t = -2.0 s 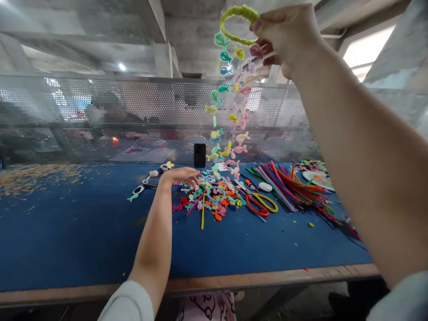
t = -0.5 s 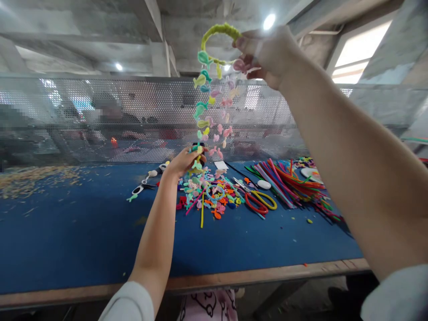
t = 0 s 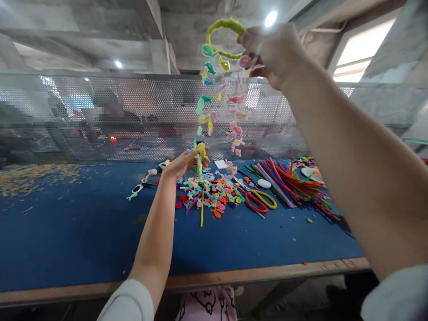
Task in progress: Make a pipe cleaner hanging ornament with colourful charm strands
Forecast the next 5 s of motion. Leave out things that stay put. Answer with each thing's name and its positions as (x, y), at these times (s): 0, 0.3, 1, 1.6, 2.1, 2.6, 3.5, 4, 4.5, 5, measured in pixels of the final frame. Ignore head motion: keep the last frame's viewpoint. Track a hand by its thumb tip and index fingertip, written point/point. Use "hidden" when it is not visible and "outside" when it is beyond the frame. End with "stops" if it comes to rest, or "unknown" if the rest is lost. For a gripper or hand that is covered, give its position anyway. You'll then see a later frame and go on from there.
yellow ring ornament with charm strands: (219, 96) (221, 102) (190, 110) (167, 153) (167, 182) (147, 167) (159, 195) stops
light blue pipe cleaner ring: hidden hidden hidden hidden hidden hidden hidden (230, 160) (239, 165) (232, 166)
left hand: (201, 148)/(210, 150) (191, 150)/(194, 147) (156, 130)/(134, 104) (128, 120)/(109, 99) (140, 126)/(124, 106) (132, 124)/(127, 109) (156, 135)/(155, 132) (189, 151)/(187, 153) (199, 195)/(194, 190) (194, 190)/(195, 191)
right hand: (238, 41)/(237, 41) (240, 46)/(236, 44) (198, 51)/(194, 49) (174, 110)/(173, 110) (174, 168)/(171, 166) (149, 131)/(150, 126) unknown

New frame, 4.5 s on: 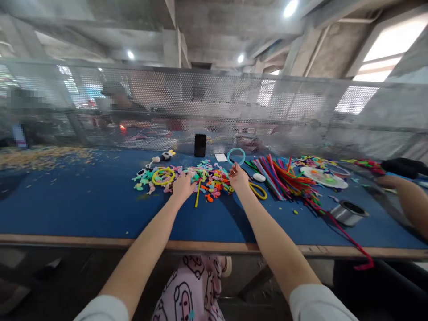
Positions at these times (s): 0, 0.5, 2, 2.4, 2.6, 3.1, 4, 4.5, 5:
yellow pipe cleaner: (198, 193) (198, 193) (196, 176) (193, 177) (194, 175) (195, 167) (205, 167) (209, 164) (200, 170)
light blue pipe cleaner ring: (236, 157) (229, 158) (220, 155) (219, 156) (219, 156) (217, 157) (209, 171) stops
left hand: (196, 182)/(193, 177) (193, 176)/(194, 178) (194, 177)/(195, 177) (189, 182)/(188, 181) (186, 176)/(187, 169) (191, 174)/(192, 172) (195, 173)/(198, 175) (193, 174)/(195, 174) (195, 169)/(196, 167)
right hand: (236, 163)/(236, 164) (227, 163)/(226, 165) (222, 162)/(221, 163) (221, 163)/(221, 164) (221, 163)/(221, 164) (221, 164)/(219, 164) (213, 162)/(215, 165) (224, 160)/(225, 166) (200, 172)/(198, 171)

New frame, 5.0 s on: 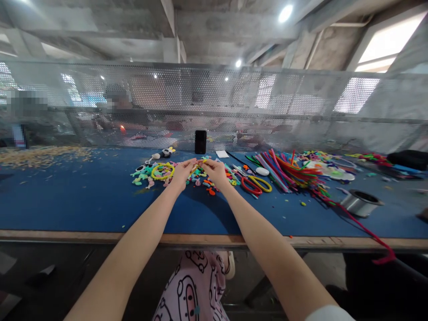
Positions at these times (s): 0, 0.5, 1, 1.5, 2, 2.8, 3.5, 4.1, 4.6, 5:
yellow pipe cleaner: (200, 162) (190, 159) (175, 158) (186, 164) (192, 166) (192, 165) (199, 167) (196, 161) stops
light blue pipe cleaner ring: (208, 165) (208, 165) (208, 165) (208, 165) (223, 152) (231, 148) (206, 160) stops
left hand: (195, 162)/(196, 160) (195, 160)/(195, 161) (182, 159)/(183, 161) (189, 163)/(191, 166) (197, 169)/(197, 172) (195, 169)/(195, 170) unknown
right hand: (201, 164)/(198, 163) (197, 167)/(193, 164) (224, 154)/(221, 153) (215, 173)/(213, 172) (229, 157)/(228, 158) (234, 156)/(233, 154) (204, 171)/(201, 168) (209, 164)/(208, 166) (209, 165)/(209, 165) (207, 167)/(208, 166)

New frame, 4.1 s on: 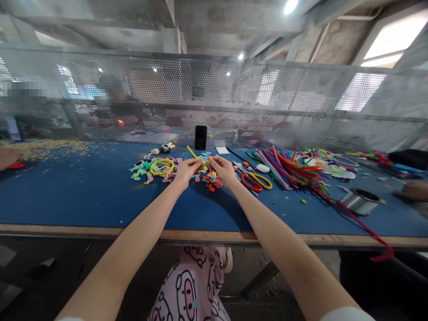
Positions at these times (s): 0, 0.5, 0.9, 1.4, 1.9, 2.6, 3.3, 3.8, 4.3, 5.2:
yellow pipe cleaner: (196, 157) (200, 155) (198, 155) (200, 153) (206, 155) (210, 158) (202, 155) (205, 153) (210, 157) (214, 162)

